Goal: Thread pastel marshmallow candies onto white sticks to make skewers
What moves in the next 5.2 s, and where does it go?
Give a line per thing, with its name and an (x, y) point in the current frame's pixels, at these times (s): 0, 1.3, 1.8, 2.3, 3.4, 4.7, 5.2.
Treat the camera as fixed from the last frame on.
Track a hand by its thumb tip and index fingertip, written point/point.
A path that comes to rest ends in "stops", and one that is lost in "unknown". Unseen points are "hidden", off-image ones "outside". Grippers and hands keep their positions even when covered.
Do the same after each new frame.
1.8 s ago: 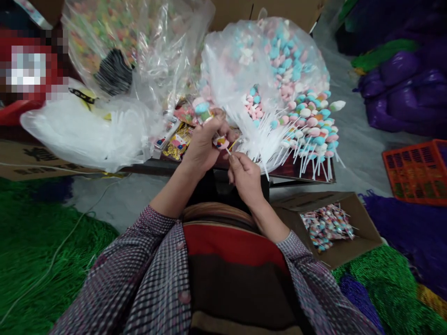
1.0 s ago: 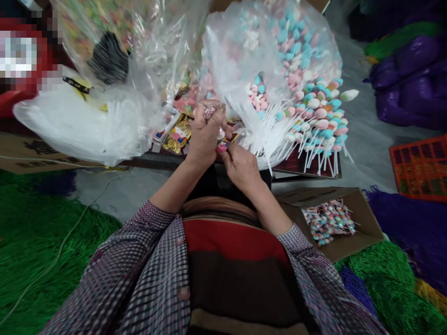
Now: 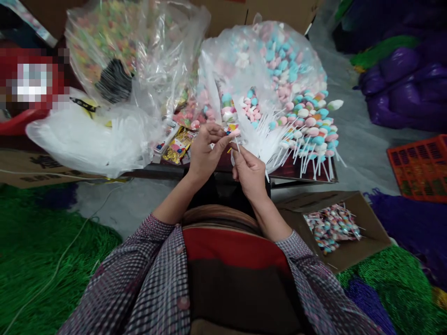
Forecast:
wrapped marshmallow skewer: (228, 115) (220, 119) (227, 127) (230, 132) stops
gold twist tie: (230, 150) (233, 142) (230, 139) (229, 145) hidden (232, 143) (232, 144)
left hand: (233, 136)/(221, 132) (230, 134)/(226, 133) (230, 141)/(230, 141) (228, 144)/(231, 142) (226, 144)/(223, 141) (230, 148)/(228, 151) (230, 147)/(229, 152)
right hand: (232, 150)/(225, 144) (235, 146)/(227, 141) (232, 139)/(226, 142) (234, 148)/(229, 150) (229, 147)/(226, 150) (235, 141)/(230, 143) (236, 144)/(232, 146)

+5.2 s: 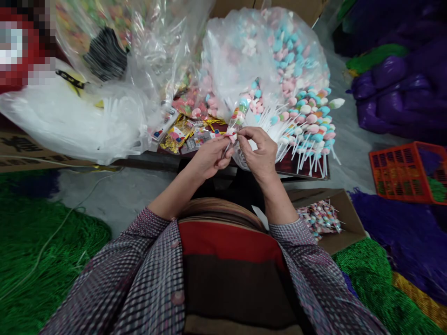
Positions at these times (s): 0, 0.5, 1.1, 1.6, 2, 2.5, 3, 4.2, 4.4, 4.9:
wrapped marshmallow skewer: (237, 120) (236, 118) (228, 111) (239, 125) (239, 136) (238, 136) (237, 138) (242, 137) (245, 137) (228, 133)
left hand: (233, 138)/(232, 143) (236, 138)/(232, 141) (228, 129)/(228, 132) (233, 139)/(235, 137) (232, 142)/(232, 137) (233, 140)/(232, 137) (231, 142)/(231, 140) (243, 148)/(243, 152) (233, 129)/(231, 129) (223, 108)/(222, 117)
right hand: (239, 135)/(234, 137) (240, 135)/(235, 137) (238, 140)/(233, 138) (240, 138)/(235, 138) (239, 146)/(234, 150) (240, 147)/(238, 149) (241, 141)/(237, 143) unknown

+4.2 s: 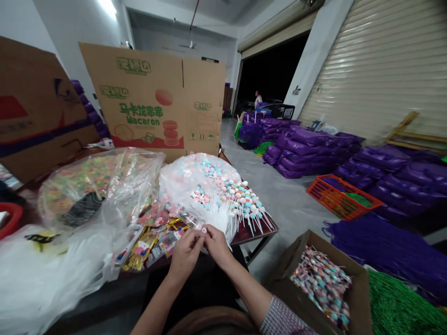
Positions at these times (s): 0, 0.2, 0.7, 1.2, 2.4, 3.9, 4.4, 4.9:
wrapped marshmallow skewer: (200, 227) (202, 227) (187, 229) (189, 230) (186, 230) (191, 218) (190, 221) (210, 228)
left hand: (203, 236)/(205, 239) (190, 226)/(190, 225) (180, 214)/(181, 219) (189, 216)/(189, 218) (179, 216)/(181, 219) (185, 213)/(191, 215) (202, 222)/(202, 233) (217, 239)/(212, 255)

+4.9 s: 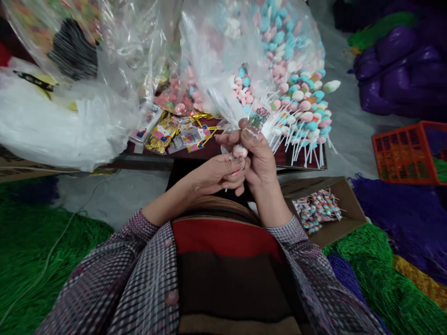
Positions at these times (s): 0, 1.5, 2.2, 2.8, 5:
wrapped marshmallow skewer: (247, 138) (172, 107) (208, 114) (223, 117) (199, 125)
gold twist tie: hidden (210, 120) (204, 132) (212, 139) hidden
left hand: (256, 157)/(238, 170) (188, 115)/(186, 131) (203, 129)/(202, 141) (213, 135)/(207, 151) unknown
right hand: (241, 131)/(228, 125) (212, 124)/(213, 127) (206, 136)/(205, 139) (209, 138)/(215, 137) (200, 143)/(200, 145)

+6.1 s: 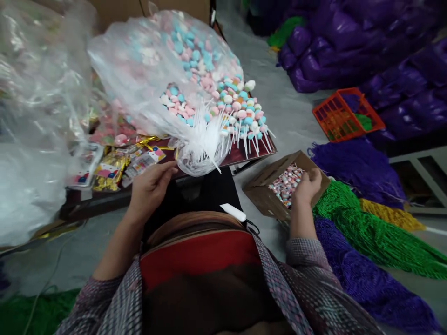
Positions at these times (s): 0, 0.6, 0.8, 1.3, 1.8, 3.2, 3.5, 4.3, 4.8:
clear printed candy wrapper: hidden (148, 159) (153, 157) (162, 152) (161, 151) (166, 152) (171, 153) (165, 149) (164, 152)
bare marshmallow skewer: hidden hidden hidden hidden hidden hidden hidden (245, 94) (208, 114)
left hand: (172, 170)/(179, 161) (152, 161)/(152, 163) (150, 157)/(147, 160) (152, 152)/(155, 154) (152, 147)/(155, 157) (161, 153)/(157, 169) (164, 151)/(162, 164) (153, 149)/(161, 153) unknown

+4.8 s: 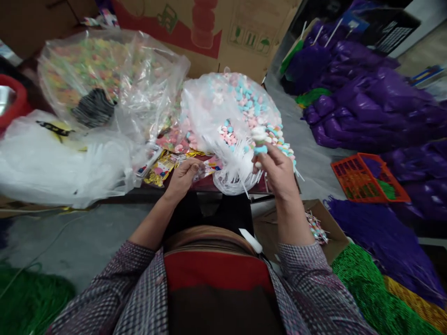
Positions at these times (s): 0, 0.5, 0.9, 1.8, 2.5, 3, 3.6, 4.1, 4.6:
clear printed candy wrapper: (212, 167) (213, 169) (214, 172) (220, 170) (217, 171) (213, 169) (215, 174) (217, 179) (216, 178)
bare marshmallow skewer: (261, 148) (244, 178) (242, 182) (240, 166) (239, 162) (252, 172) (248, 180) (244, 187) (249, 186)
right hand: (258, 151)/(253, 140) (244, 183)/(234, 176) (247, 181)/(236, 176) (228, 171)/(230, 161) (225, 160)/(227, 151) (249, 173)/(240, 163) (245, 186)/(237, 178) (246, 188)/(236, 183) (246, 190)/(238, 184)

